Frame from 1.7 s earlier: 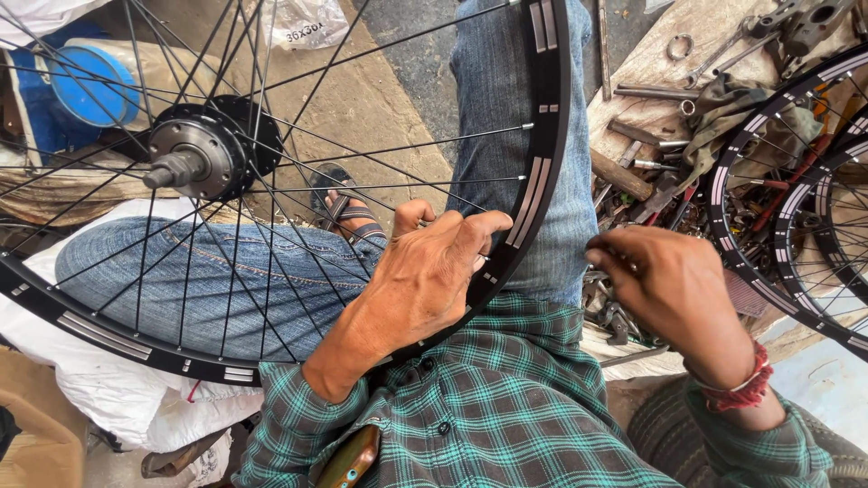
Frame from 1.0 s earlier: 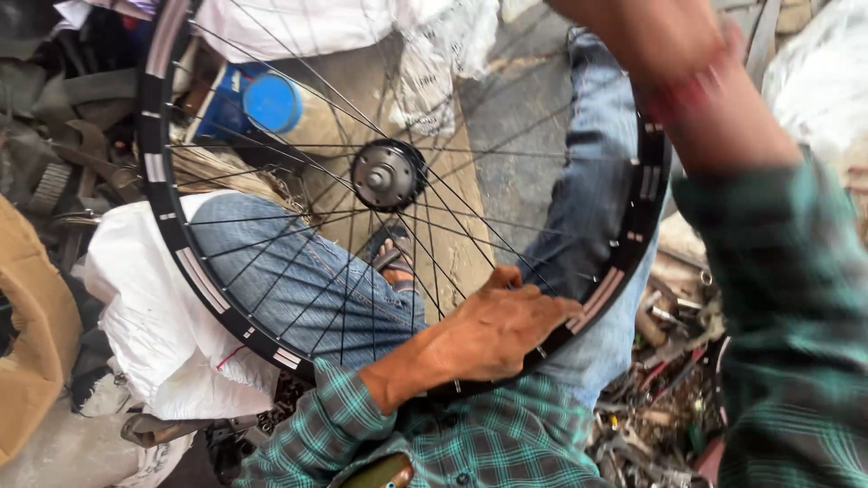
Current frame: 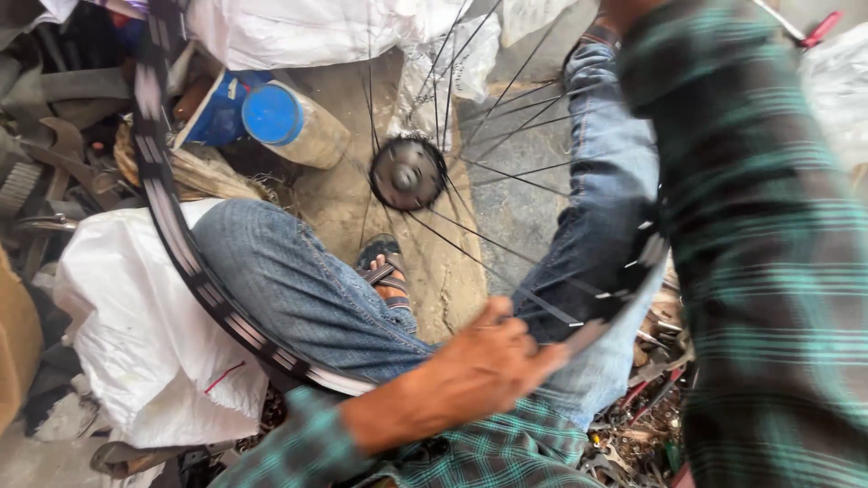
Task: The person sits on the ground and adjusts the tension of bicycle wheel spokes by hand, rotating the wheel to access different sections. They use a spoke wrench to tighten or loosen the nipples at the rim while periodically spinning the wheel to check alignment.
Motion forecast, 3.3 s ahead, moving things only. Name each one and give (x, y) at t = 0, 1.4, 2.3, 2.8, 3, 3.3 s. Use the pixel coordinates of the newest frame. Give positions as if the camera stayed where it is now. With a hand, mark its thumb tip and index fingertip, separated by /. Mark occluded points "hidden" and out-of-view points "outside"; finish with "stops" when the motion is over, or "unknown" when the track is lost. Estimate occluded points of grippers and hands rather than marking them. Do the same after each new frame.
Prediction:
black spoked bicycle wheel: (408, 174) (422, 131) (428, 144) (427, 145) (434, 143) (433, 138)
loose spoke used as a nipple driver: hidden (749, 80) (584, 203) (502, 264) (503, 257) (507, 241)
left hand: (529, 363)/(571, 340) (438, 201)/(440, 219) (470, 243)/(451, 206) (464, 240)/(461, 201) stops
right hand: outside (668, 104)/(675, 116) (477, 313)/(491, 290) (525, 245)/(518, 225) (534, 240)/(523, 215) (549, 234)/(522, 196)

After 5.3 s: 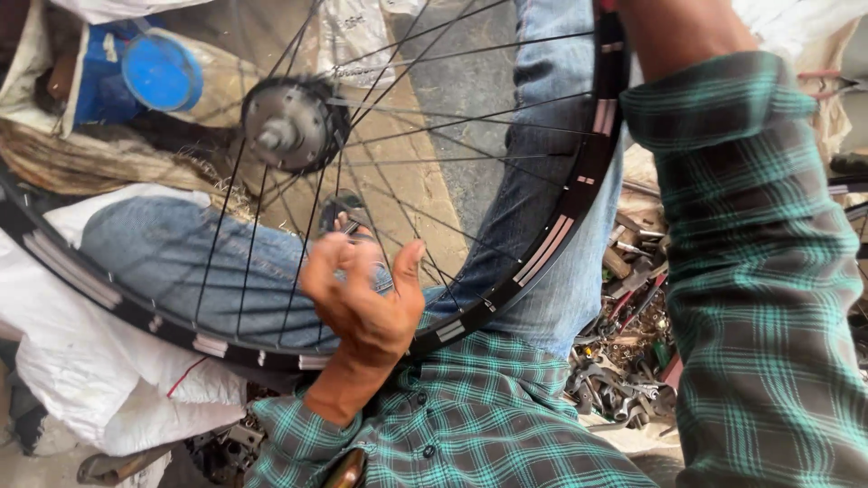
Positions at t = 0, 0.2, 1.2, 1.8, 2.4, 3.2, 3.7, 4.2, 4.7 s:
black spoked bicycle wheel: (292, 125) (276, 136) (315, 137) (288, 137) (293, 137) (294, 136) (296, 137) (291, 129) (282, 132)
loose spoke used as a nipple driver: hidden hidden hidden (605, 269) (607, 284) (603, 291) (578, 290) (588, 276) (598, 305)
small silver spoke nipple: hidden hidden hidden (484, 273) (458, 278) (464, 273) (469, 262) (529, 232) (544, 266)
left hand: (414, 239)/(374, 232) (432, 262)/(453, 239) (468, 289)/(474, 279) (477, 283)/(476, 273) (455, 266)/(450, 271) (463, 264)/(456, 268) (470, 273)/(456, 253) (479, 299)/(469, 277) (476, 279)/(448, 285)

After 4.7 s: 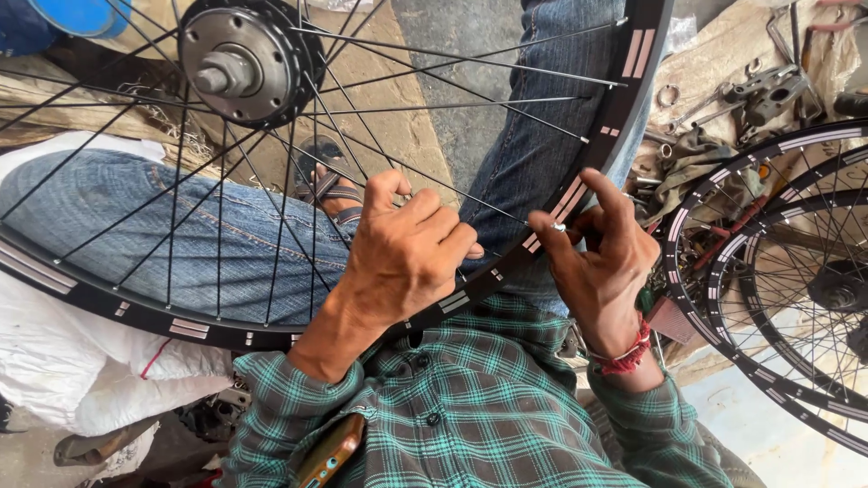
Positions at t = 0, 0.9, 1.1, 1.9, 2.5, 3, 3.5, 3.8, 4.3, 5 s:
loose spoke used as a nipple driver: (617, 271) (595, 316) (593, 313) hidden hidden hidden hidden hidden hidden hidden
left hand: (486, 242)/(454, 249) (485, 237)/(453, 244) (488, 239)/(452, 246) (505, 255)/(531, 235) (505, 255)/(540, 237) (507, 257)/(541, 239) (505, 258)/(543, 236) (507, 259)/(542, 236) (511, 260)/(549, 232) (487, 258)/(539, 221)
right hand: (539, 220)/(591, 181) (528, 278)/(534, 268) (526, 272)/(533, 264) (529, 276)/(538, 271) (532, 273)/(542, 268) (528, 279)/(538, 271) stops

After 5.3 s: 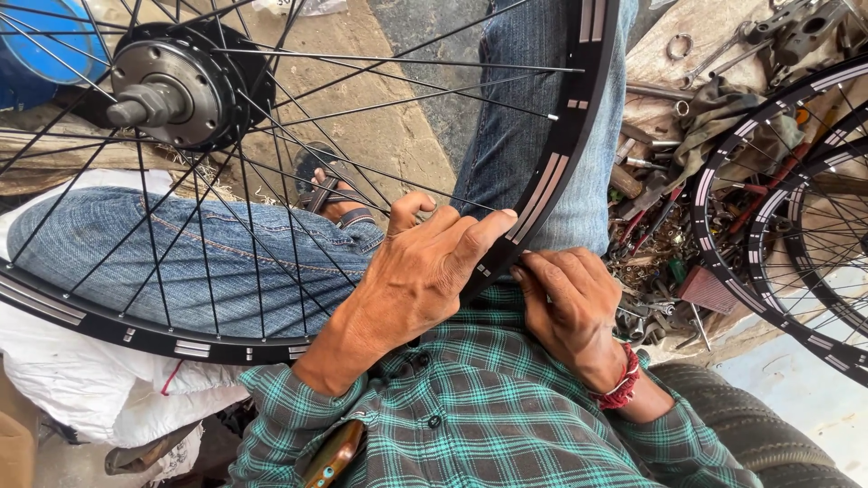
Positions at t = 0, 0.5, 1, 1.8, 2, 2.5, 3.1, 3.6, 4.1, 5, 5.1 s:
black spoked bicycle wheel: (190, 85) (189, 86) (199, 80) (195, 82) (196, 83) (194, 85) (209, 88) (170, 78) (171, 81) (196, 78) (195, 93)
loose spoke used as a nipple driver: hidden hidden (599, 296) (576, 303) (575, 299) (572, 295) hidden hidden hidden hidden hidden
left hand: (468, 241)/(508, 208) (480, 243)/(513, 217) (480, 239)/(511, 215) (475, 245)/(501, 227) (478, 243)/(504, 227) (475, 244)/(502, 225) (405, 240)/(415, 243) (405, 272)/(425, 248) (428, 251)/(442, 233) (453, 250)/(453, 238) (450, 244)/(455, 227)
right hand: (521, 267)/(525, 255) (519, 270)/(525, 257) (537, 279)/(533, 267) (539, 293)/(547, 288) (535, 290)/(549, 287) (530, 306)/(573, 293) (636, 85)/(633, 107) outside unknown

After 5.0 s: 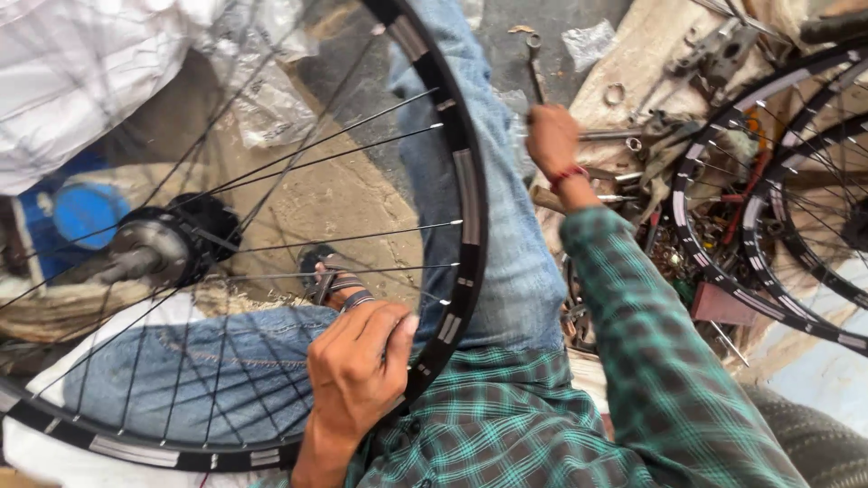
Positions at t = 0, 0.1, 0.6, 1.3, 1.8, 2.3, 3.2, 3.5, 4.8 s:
black spoked bicycle wheel: (176, 240) (177, 250) (170, 250) (173, 251) (177, 251) (178, 252) (177, 236) (196, 253) (193, 250)
loose spoke used as a nipple driver: hidden hidden (514, 302) (516, 302) (517, 302) (512, 314) (516, 198) (511, 198) (536, 366)
small silver spoke nipple: hidden hidden (419, 320) (400, 319) (403, 319) (399, 317) (469, 149) (467, 162) hidden
left hand: (406, 322)/(402, 313) (401, 317)/(401, 303) (405, 322)/(396, 309) (390, 315)/(387, 320) (394, 313)/(391, 317) (397, 312)/(390, 311) (401, 338)/(402, 313) (403, 328)/(400, 322) (403, 320)/(401, 309)
right hand: (531, 122)/(527, 119) (540, 130)/(539, 122) (447, 309)/(431, 313) (441, 309)/(451, 297) (438, 310)/(448, 298) (439, 315)/(455, 309) (453, 213)/(493, 158) (464, 216)/(491, 158) (479, 338)/(469, 327)

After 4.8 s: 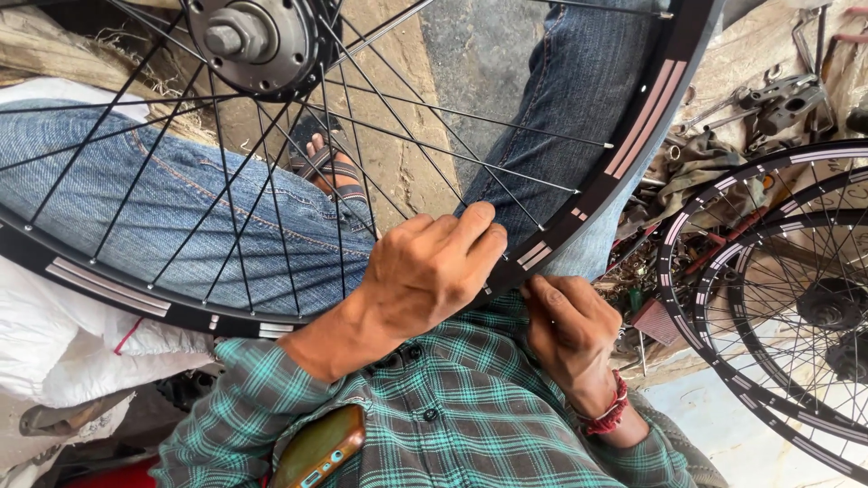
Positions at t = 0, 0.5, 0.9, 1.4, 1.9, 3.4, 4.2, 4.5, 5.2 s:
left hand: (481, 241)/(488, 229) (500, 271)/(541, 240) (502, 268)/(540, 234) stops
right hand: (528, 290)/(531, 275) (534, 300)/(533, 284) (533, 303)/(536, 282) (538, 300)/(535, 287) (531, 291)/(542, 284) (531, 293)/(542, 284) (520, 300)/(542, 286) (531, 297)/(536, 292) (520, 298)/(536, 285)

